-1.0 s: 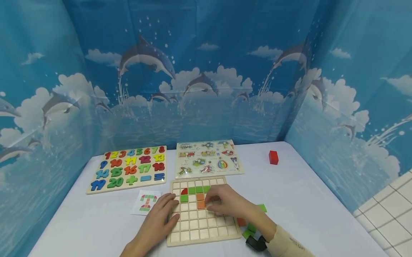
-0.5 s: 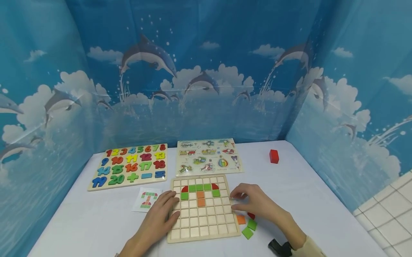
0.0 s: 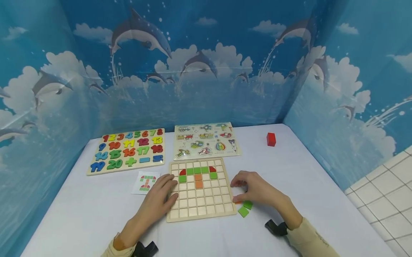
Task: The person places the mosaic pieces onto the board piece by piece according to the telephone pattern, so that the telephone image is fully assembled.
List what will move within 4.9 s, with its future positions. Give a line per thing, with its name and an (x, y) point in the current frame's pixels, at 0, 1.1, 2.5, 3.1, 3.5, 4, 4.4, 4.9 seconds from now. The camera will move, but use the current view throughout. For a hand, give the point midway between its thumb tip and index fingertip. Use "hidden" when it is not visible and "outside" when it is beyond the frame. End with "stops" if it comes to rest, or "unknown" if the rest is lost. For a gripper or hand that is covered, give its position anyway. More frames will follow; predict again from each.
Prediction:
orange square tile: (237, 201) (236, 193) (199, 191) stops
right hand: (237, 195) (239, 194) (204, 190) (210, 187) (212, 196) (222, 199) (248, 189) (255, 189)

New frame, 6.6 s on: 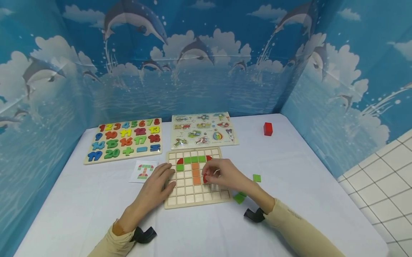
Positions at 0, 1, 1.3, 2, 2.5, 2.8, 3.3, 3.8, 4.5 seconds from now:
red quarter-circle tile: (205, 178) (190, 182) stops
red quarter-circle tile: (241, 182) (241, 182) (241, 182) (241, 182) (239, 182) (238, 181) (236, 181) (232, 183) (210, 176)
right hand: (211, 177) (193, 181) (190, 185) (204, 183) (222, 181) (239, 178) (240, 183) (237, 184) (215, 174)

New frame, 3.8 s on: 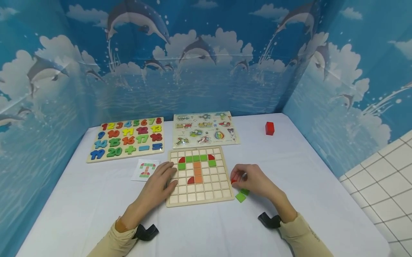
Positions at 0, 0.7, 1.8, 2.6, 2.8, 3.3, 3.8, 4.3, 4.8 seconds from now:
red quarter-circle tile: (234, 181) (212, 175) (207, 179) stops
green square tile: (259, 177) (259, 177) (259, 177) (259, 177) (258, 179) (255, 181) (250, 179) (207, 178) (192, 189)
right hand: (238, 183) (216, 173) (227, 171) (264, 177) (264, 179) (261, 182) (255, 180) (212, 178) (196, 188)

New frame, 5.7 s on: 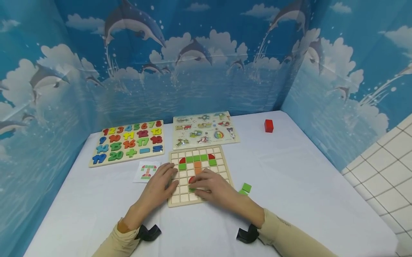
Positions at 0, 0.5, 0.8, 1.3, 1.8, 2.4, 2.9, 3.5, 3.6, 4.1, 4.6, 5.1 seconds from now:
green square tile: (247, 188) (247, 188) (247, 188) (246, 187) (247, 185) (243, 173) (214, 174) (201, 185) stops
right hand: (199, 189) (236, 177) (248, 180) (251, 188) (253, 185) (251, 172) (221, 171) (208, 185) (207, 187) (209, 189) (213, 188) (222, 190)

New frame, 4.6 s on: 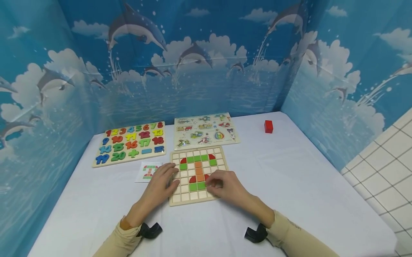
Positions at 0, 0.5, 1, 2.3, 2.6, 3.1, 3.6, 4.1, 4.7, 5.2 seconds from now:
green square tile: (242, 194) (242, 194) (242, 194) (216, 176) (209, 179) (208, 184) stops
right hand: (213, 187) (222, 189) (239, 189) (224, 173) (215, 177) (211, 187) (212, 182) (204, 171) (205, 186) (210, 171)

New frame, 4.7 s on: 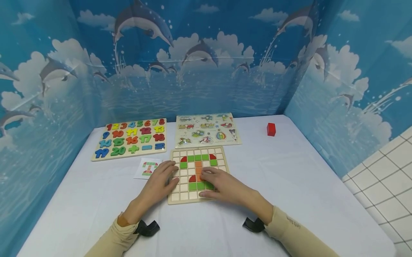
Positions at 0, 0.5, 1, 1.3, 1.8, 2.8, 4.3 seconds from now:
right hand: (205, 186) (211, 172) (217, 166) (217, 168) (211, 159) (200, 164) (217, 167)

